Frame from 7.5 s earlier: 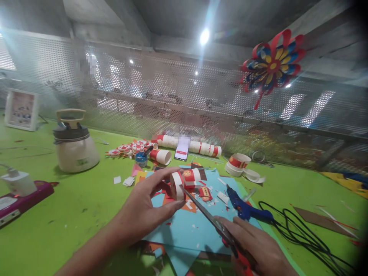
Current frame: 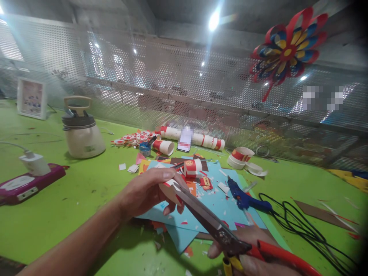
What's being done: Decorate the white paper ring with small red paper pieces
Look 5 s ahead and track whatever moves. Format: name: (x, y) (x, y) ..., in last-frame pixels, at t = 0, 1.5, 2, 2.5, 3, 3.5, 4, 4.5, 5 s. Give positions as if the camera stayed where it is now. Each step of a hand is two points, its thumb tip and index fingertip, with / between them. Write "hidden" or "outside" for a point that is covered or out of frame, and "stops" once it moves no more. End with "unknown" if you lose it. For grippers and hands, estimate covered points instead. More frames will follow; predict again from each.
scissors with red and yellow handles: (225, 238) hidden hidden (231, 211) (224, 223) (219, 228) (223, 221) (216, 216) (218, 217)
white paper cup-base ring: (171, 190) (170, 189) (171, 182) (170, 179) (174, 175) (174, 173) (175, 171) (172, 169) (175, 171)
left hand: (175, 175)/(185, 193) (175, 173)/(181, 190) (173, 170)/(183, 184) (171, 170)/(188, 175) (172, 186)/(186, 164) (180, 186)/(183, 160) (182, 183)/(182, 155) (176, 182)/(179, 160) (174, 180)/(182, 159)

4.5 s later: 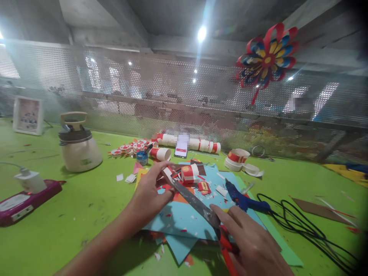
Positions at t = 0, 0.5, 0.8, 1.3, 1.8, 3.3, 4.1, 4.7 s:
scissors with red and yellow handles: (214, 220) (216, 222) (216, 221) (216, 221) (217, 220) (233, 213) (225, 210) (218, 204)
white paper cup-base ring: (168, 176) (171, 178) (174, 180) (171, 182) (172, 182) (173, 179) (176, 183) (156, 166)
left hand: (172, 189)/(175, 167) (171, 187)/(177, 166) (173, 188)/(179, 169) (174, 189)/(179, 167) (173, 191)/(179, 165) (182, 186)/(179, 170) (184, 194)/(182, 172) (163, 167)/(165, 163)
right hand: (229, 234)/(212, 207) (226, 239)/(213, 209) (234, 240)/(215, 213) (229, 235)/(215, 210) (236, 232)/(219, 209) (239, 221)/(222, 200) (222, 212)/(213, 203) (217, 214)/(212, 198)

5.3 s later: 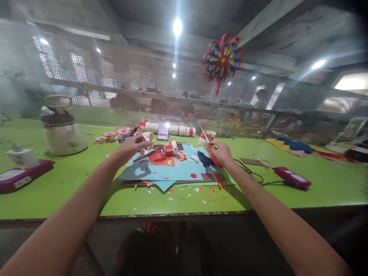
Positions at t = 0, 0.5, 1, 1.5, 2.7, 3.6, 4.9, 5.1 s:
scissors with red and yellow handles: (210, 147) (223, 145) (220, 138) (184, 146) (177, 147) (185, 162) stops
white paper cup-base ring: (148, 139) (143, 137) (155, 140) (169, 146) (172, 153) (150, 134) (150, 136) (153, 138)
left hand: (153, 144)/(149, 144) (139, 134)/(148, 134) (156, 148)/(159, 133) (172, 156)/(171, 140) (170, 147)/(178, 145) (147, 132)/(155, 127) (146, 130)/(154, 127) (148, 133)/(156, 129)
right hand: (208, 146)/(210, 144) (220, 147)/(224, 144) (209, 135)/(210, 133) (174, 149)/(176, 143) (181, 153)/(176, 140) (181, 163)/(182, 174) (180, 162)/(176, 171) (179, 165)/(175, 173)

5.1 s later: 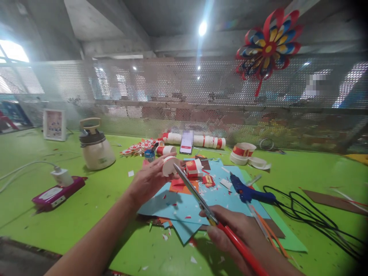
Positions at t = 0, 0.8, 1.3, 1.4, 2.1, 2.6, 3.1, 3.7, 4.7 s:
left hand: (165, 161)/(176, 155) (172, 169)/(181, 159) stops
right hand: (205, 227)/(200, 229) (202, 228)/(207, 238) (203, 227)/(206, 238) (202, 228)/(205, 237) (202, 229)/(203, 235) (202, 228)/(206, 238) (202, 228)/(204, 236) (203, 226)/(206, 237) (202, 228)/(205, 239)

